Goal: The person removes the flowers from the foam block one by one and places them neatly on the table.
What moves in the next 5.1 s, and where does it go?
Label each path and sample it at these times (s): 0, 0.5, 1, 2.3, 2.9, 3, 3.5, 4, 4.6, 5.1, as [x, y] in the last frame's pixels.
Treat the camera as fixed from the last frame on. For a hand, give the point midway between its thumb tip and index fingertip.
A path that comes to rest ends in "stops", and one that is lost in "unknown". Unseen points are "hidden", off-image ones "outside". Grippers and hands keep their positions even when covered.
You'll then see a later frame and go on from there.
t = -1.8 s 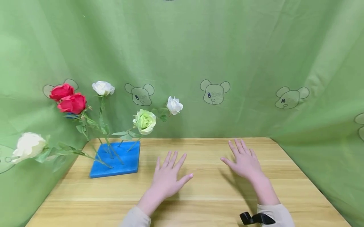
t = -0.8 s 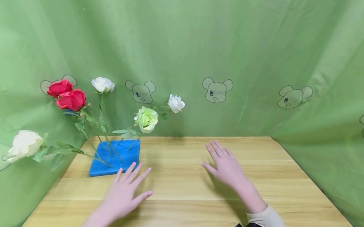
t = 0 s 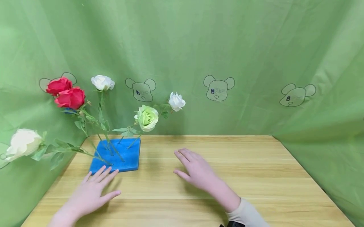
large cream rose with stem: [52, 148] [52, 148] [52, 148] [52, 148] [52, 148] [52, 148] [52, 145] [63, 140] [74, 138] [82, 152]
left hand: [130, 178] [115, 175] [111, 170] unknown
right hand: [183, 160] [162, 170] [144, 180] [121, 163] [116, 162] [116, 161] [114, 159] [116, 158] [116, 157] [112, 160]

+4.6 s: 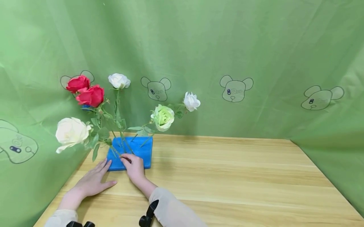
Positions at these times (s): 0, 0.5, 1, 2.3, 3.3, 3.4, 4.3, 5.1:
large cream rose with stem: [91, 136] [99, 149] [140, 151] [229, 143] [274, 140] [274, 140] [260, 140] [266, 152]
right hand: [130, 156] [126, 158] [130, 164] [189, 170] [227, 168] [229, 168] [236, 165] [262, 176]

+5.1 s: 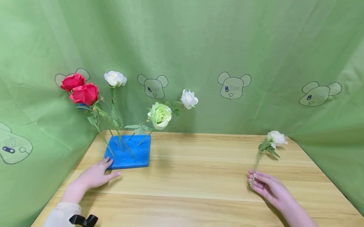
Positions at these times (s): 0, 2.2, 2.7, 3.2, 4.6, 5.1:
large cream rose with stem: [264, 149] hidden [290, 159] stops

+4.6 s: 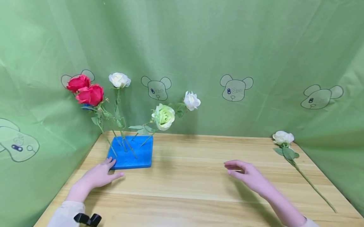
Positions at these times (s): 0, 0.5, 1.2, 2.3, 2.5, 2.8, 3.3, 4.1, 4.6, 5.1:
right hand: [233, 166] [205, 170] [175, 172] [147, 160] [146, 156] [143, 152] stops

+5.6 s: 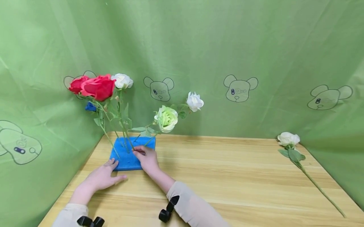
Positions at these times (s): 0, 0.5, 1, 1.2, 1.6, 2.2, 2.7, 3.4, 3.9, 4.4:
large red rose with stem: [114, 110] [125, 111] [175, 123] [190, 127] [203, 127] [229, 129] [246, 136] [257, 145] [261, 152] [268, 156]
right hand: [143, 149] [145, 153] [151, 160] [159, 162] [174, 163] [198, 167] [220, 173] [247, 176] [259, 181] [275, 181]

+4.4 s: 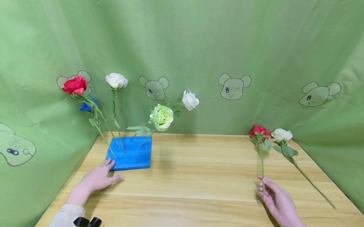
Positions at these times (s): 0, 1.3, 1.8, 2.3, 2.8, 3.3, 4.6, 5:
large red rose with stem: [262, 152] [274, 155] stops
right hand: [269, 176] [302, 188] [304, 190] [302, 179] [278, 167] [250, 167] [181, 177] [166, 174]

